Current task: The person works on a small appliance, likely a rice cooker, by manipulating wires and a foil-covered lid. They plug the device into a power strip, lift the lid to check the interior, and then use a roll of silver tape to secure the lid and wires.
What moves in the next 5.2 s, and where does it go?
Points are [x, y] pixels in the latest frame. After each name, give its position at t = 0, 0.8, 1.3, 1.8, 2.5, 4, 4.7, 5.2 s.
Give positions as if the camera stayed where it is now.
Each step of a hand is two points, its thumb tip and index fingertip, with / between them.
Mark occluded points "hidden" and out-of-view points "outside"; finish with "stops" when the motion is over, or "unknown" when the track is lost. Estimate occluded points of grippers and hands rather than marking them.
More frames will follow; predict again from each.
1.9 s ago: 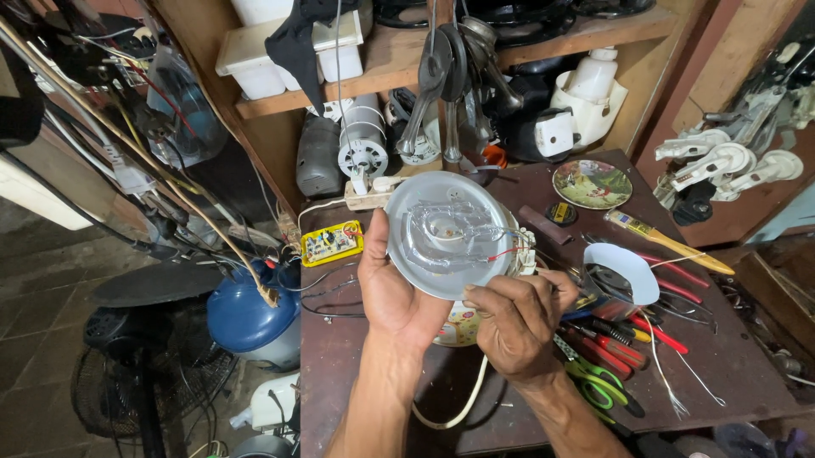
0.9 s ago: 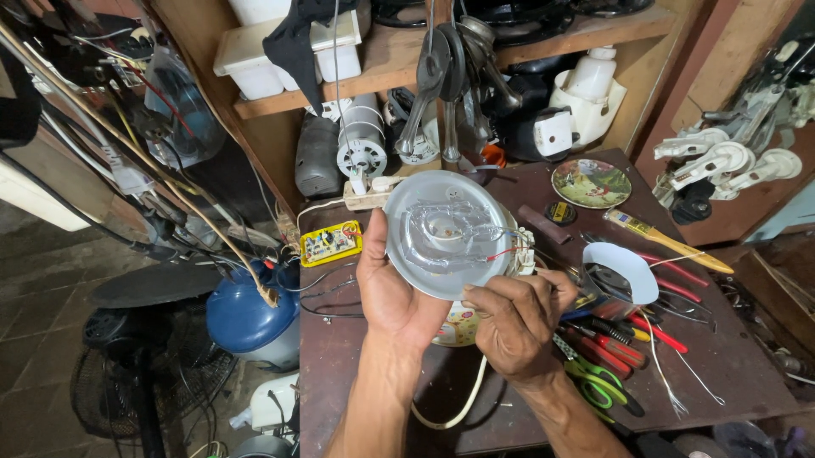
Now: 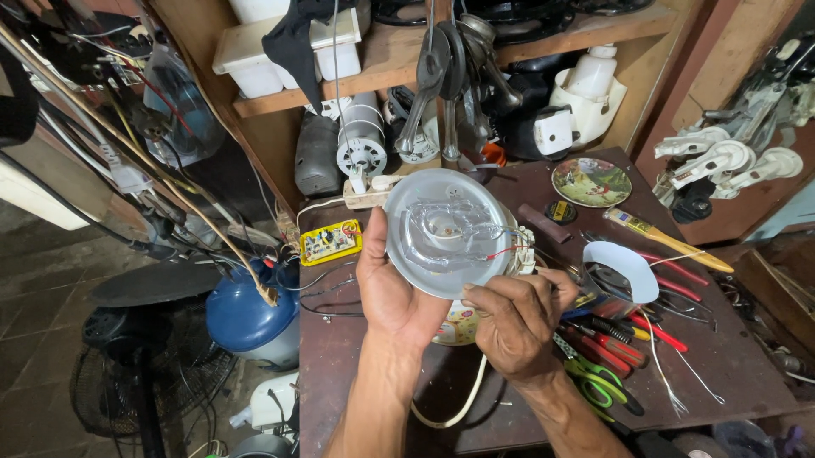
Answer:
round metal lid with foil and wires: [447, 233] [446, 234] [446, 234] [446, 234] [464, 228] [483, 203] [469, 224] [465, 242]
left hand: [378, 211]/[428, 197] [377, 211]/[425, 199] [377, 211]/[427, 199] [377, 211]/[426, 199] [352, 215]/[369, 242] [445, 332]/[443, 296] [278, 264]/[281, 252] [371, 213]/[376, 185]
right hand: [504, 289]/[467, 290] [504, 288]/[467, 291] [505, 289]/[466, 291] [497, 286]/[466, 289] [506, 269]/[497, 277] [522, 234]/[528, 241] [494, 260]/[502, 264] [497, 279]/[500, 279]

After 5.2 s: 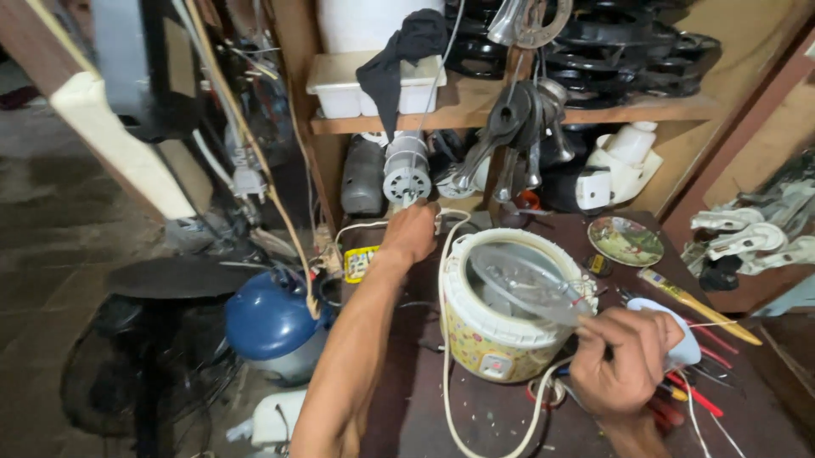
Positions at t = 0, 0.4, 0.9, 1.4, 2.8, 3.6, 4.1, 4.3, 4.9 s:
round metal lid with foil and wires: [528, 284] [517, 296] [523, 292] [523, 292] [523, 292] [523, 292] [523, 292] [521, 287] [541, 251]
beige power strip: [407, 207] [407, 207] [413, 222] [414, 222] [414, 220] [427, 217] stops
left hand: [427, 242]/[435, 216] [395, 232]/[398, 226] [406, 240]/[382, 183] [400, 234]/[394, 193] [402, 230]/[401, 195] [404, 220]/[405, 219] [507, 316]/[462, 297] [503, 297]/[468, 278] [518, 240]/[507, 229]
right hand: [590, 324]/[586, 324] [545, 336]/[548, 331] [469, 196]/[464, 193] [425, 226]/[436, 216] [422, 209]/[435, 204] [597, 210]/[566, 196] [702, 338]/[701, 316] [648, 307]/[644, 284] [584, 283]/[585, 238]

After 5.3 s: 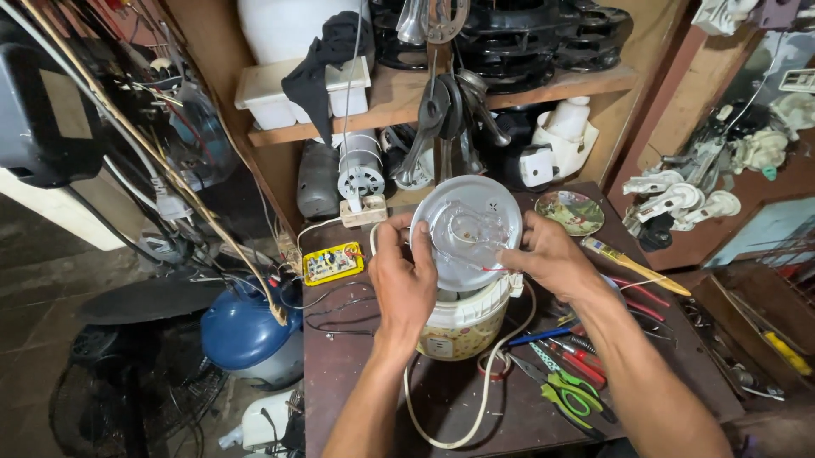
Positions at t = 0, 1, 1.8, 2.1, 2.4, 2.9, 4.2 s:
round metal lid with foil and wires: [467, 233] [470, 234] [461, 235] [459, 236] [454, 235] [451, 255] [443, 265]
curled silver tape with white backing: [611, 290] [611, 290] [611, 290] [611, 290] [603, 293] [591, 297] outside
left hand: [424, 231]/[418, 224] [438, 232]/[436, 224] [460, 243]/[429, 231] [461, 242]/[435, 234] [456, 240]/[425, 229] [437, 259]/[396, 263] [425, 457]/[474, 449]
right hand: [488, 255]/[496, 230] [481, 241]/[484, 226] [471, 232]/[479, 228] [467, 230]/[475, 229] [508, 218]/[511, 204] [605, 339]/[596, 303] outside

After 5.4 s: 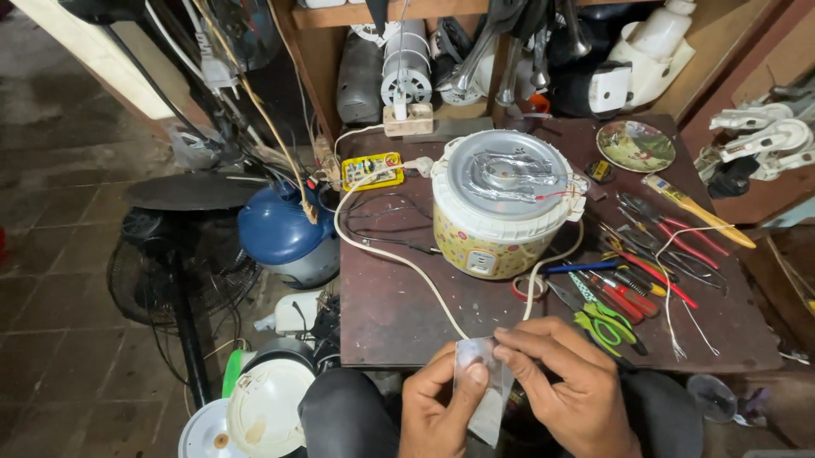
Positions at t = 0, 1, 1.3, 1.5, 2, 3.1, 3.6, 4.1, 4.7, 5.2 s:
curled silver tape with white backing: [481, 385] [469, 346] [467, 347] [469, 349] [466, 350] [463, 352] [491, 348] [464, 356] stops
left hand: [483, 361]/[502, 362] [487, 360]/[475, 323] [498, 361]/[492, 326] [504, 361]/[494, 326] [505, 365]/[499, 323] [504, 361]/[496, 319] [497, 361]/[491, 314] [501, 363]/[498, 315] [503, 363]/[503, 319] [503, 362]/[504, 320]
right hand: [504, 350]/[499, 336] [491, 370]/[489, 361] [501, 366]/[498, 371] [505, 365]/[501, 367] [507, 357]/[502, 365] [506, 349]/[503, 364] [502, 346]/[502, 357] [504, 349]/[502, 355] [509, 348]/[507, 361] [510, 349]/[507, 360]

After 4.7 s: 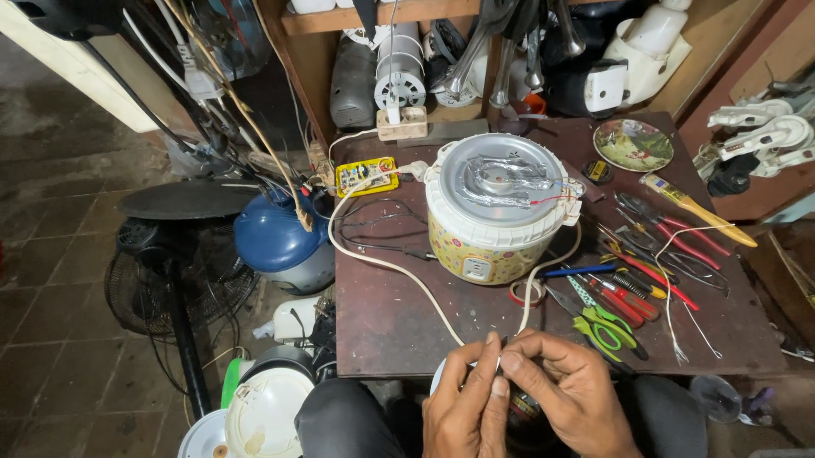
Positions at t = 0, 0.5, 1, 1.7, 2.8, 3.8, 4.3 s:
curled silver tape with white backing: [461, 374] [460, 370] [462, 375] [492, 410] [482, 448] stops
left hand: [499, 379]/[498, 333] [500, 379]/[500, 334] [502, 382]/[502, 335] [499, 374]/[508, 382] [507, 408]/[495, 423] stops
right hand: [506, 360]/[505, 373] [508, 362]/[505, 373] [510, 361]/[507, 375] [528, 380]/[526, 366] [523, 425]/[578, 448] [524, 436]/outside [522, 433]/outside

